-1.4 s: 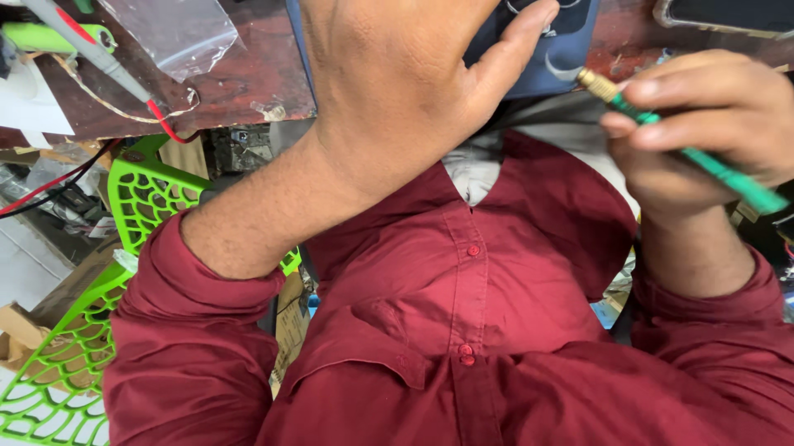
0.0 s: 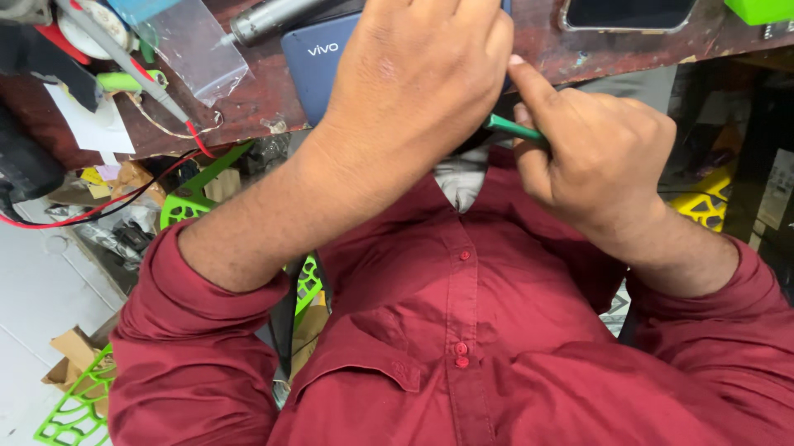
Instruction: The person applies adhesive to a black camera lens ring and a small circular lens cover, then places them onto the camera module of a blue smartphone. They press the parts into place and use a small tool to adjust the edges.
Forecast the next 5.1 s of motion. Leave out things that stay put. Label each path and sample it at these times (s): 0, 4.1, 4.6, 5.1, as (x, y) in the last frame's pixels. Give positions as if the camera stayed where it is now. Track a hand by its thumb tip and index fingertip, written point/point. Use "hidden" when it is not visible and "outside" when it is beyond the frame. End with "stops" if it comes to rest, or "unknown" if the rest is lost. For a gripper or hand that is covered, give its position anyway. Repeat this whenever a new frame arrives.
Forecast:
green-handled craft knife: (536, 135) (496, 134) (498, 128) (499, 128)
left hand: (487, 58)/(474, 48) (452, 50)/(444, 49) unknown
right hand: (530, 118)/(514, 61) (495, 115)/(483, 63) (501, 112)/(484, 50) (504, 112)/(485, 50)

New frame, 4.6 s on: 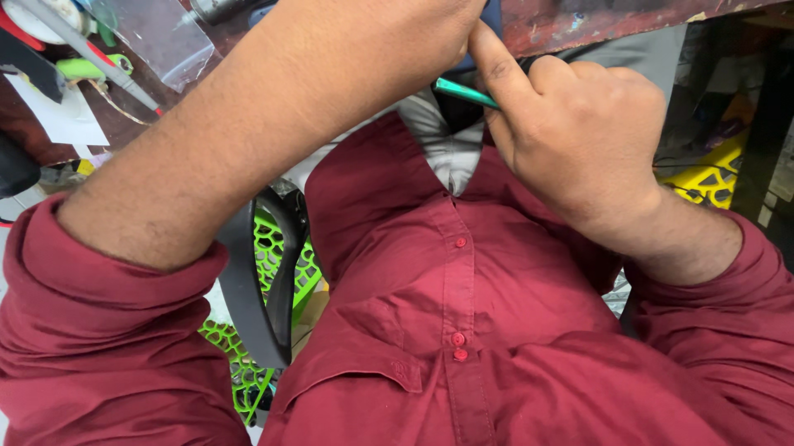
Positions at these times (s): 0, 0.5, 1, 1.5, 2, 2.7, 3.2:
green-handled craft knife: (489, 102) (490, 102) (555, 85) outside outside (496, 8) hidden
right hand: (493, 85)/(471, 17) (495, 84)/(472, 17) (521, 62)/(521, 39) (529, 14)/(543, 0) (558, 11)/(579, 7) (534, 21)/(561, 13) (559, 1)/outside

